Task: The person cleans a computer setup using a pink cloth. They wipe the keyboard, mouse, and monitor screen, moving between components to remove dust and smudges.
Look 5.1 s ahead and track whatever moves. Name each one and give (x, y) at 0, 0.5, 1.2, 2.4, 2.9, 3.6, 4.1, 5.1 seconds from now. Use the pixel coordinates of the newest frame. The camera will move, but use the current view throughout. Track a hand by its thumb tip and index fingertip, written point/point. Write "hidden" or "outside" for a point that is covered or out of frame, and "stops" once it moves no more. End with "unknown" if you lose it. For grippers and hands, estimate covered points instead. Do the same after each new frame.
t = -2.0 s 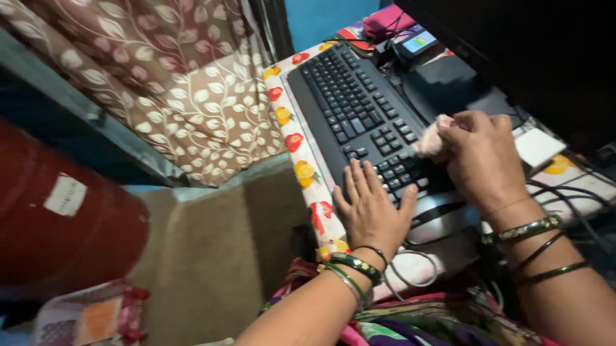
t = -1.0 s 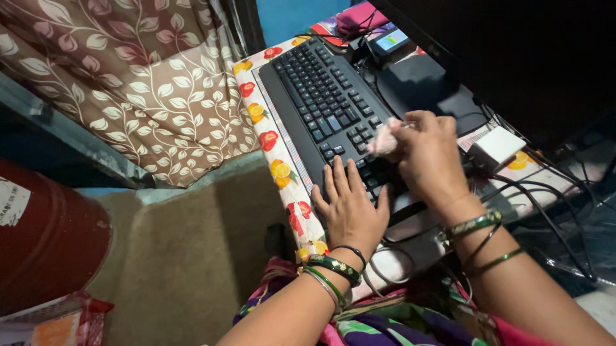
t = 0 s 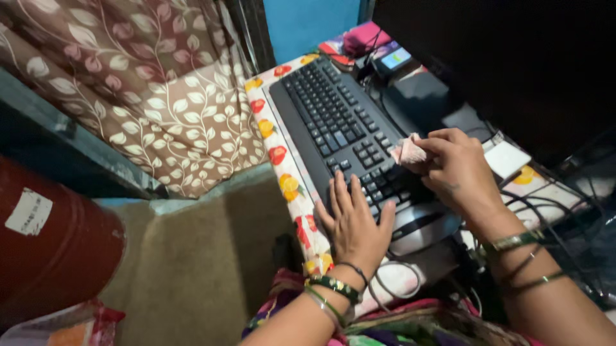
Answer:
pink cloth: (409, 152) (559, 38) (544, 57) outside outside outside outside outside
left hand: (392, 204)/(352, 177) (501, 177)/(480, 114) (512, 177)/(506, 123) outside outside outside outside (567, 139)/(547, 84)
right hand: (422, 170)/(416, 142) (520, 92)/(507, 65) (529, 108)/(516, 77) outside outside outside/(605, 47) (597, 78)/(550, 65) outside

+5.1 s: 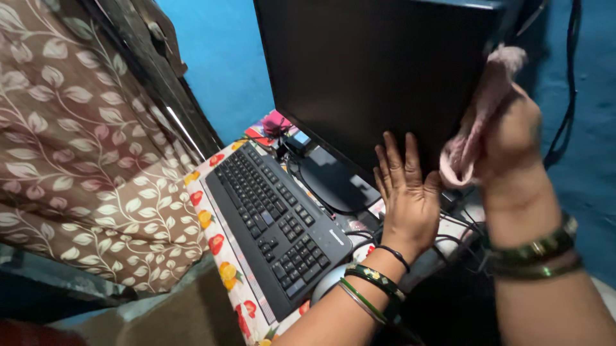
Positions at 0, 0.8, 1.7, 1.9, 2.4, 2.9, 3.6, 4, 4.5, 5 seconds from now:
pink cloth: (483, 111) (411, 222) (280, 185) (282, 169) (279, 166) (284, 163) (280, 151) (278, 163) (279, 170) (272, 176)
left hand: (437, 175)/(409, 135) (384, 174)/(380, 156) (282, 224)/(272, 203) (279, 222)/(268, 201) (281, 219)/(262, 199) (280, 219)/(261, 198) (284, 215)/(261, 195) (284, 213)/(261, 195) (283, 216)/(261, 195) (280, 218)/(258, 197)
right hand: (502, 98)/(472, 127) (440, 191)/(417, 193) (278, 209)/(274, 191) (289, 193)/(277, 183) (290, 187)/(275, 174) (297, 179)/(282, 165) (285, 167)/(282, 156) (290, 176)/(282, 168) (294, 185)/(285, 171) (288, 191)/(279, 175)

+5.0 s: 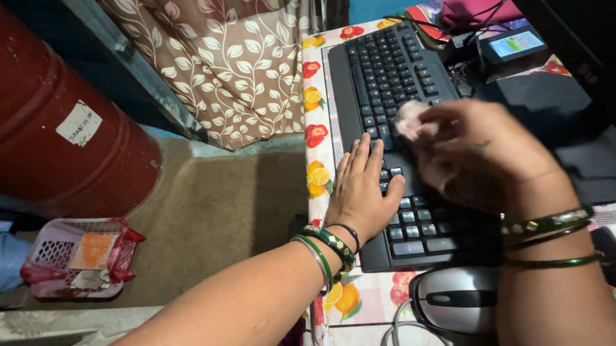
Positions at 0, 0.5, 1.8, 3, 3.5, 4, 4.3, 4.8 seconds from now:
pink cloth: (414, 120) (397, 134) (448, 98) (457, 90) (453, 87) (453, 91) (383, 142) (380, 143)
left hand: (398, 179)/(378, 141) (398, 178)/(378, 145) (398, 178)/(377, 141) (399, 177)/(378, 141) (401, 176)/(381, 139) (401, 173)/(380, 137) (398, 181)/(379, 149) (395, 184)/(383, 179)
right hand: (431, 150)/(423, 122) (419, 154)/(404, 130) (457, 123)/(455, 90) (457, 123)/(455, 89) (463, 123)/(459, 87) (465, 128)/(457, 89) (414, 161)/(395, 138) (415, 162)/(390, 133)

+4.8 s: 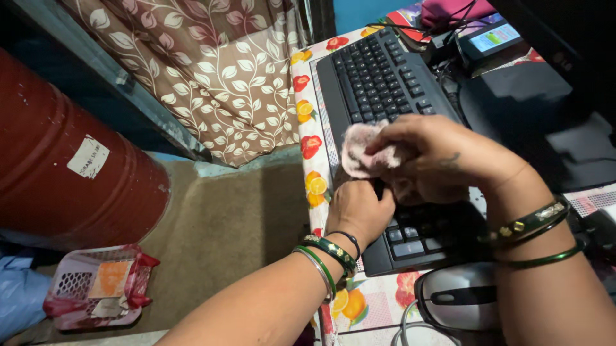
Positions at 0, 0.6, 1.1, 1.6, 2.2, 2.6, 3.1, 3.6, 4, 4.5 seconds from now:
pink cloth: (369, 151) (371, 148) (411, 102) (431, 96) (423, 100) (432, 114) (401, 136) (376, 156) (412, 91) (447, 88)
left hand: (389, 190)/(377, 185) (385, 193)/(373, 176) (395, 180)/(372, 147) (390, 178)/(368, 144) (391, 178)/(369, 145) (391, 178)/(369, 144) (393, 178)/(370, 151) (390, 184)/(380, 157) (395, 175)/(372, 143) (393, 179)/(371, 146)
right hand: (404, 168)/(378, 141) (390, 190)/(366, 152) (433, 143)/(415, 94) (442, 132)/(433, 90) (438, 133)/(430, 92) (438, 137)/(439, 104) (423, 157)/(406, 129) (404, 172)/(382, 147) (426, 130)/(420, 86) (461, 119)/(453, 79)

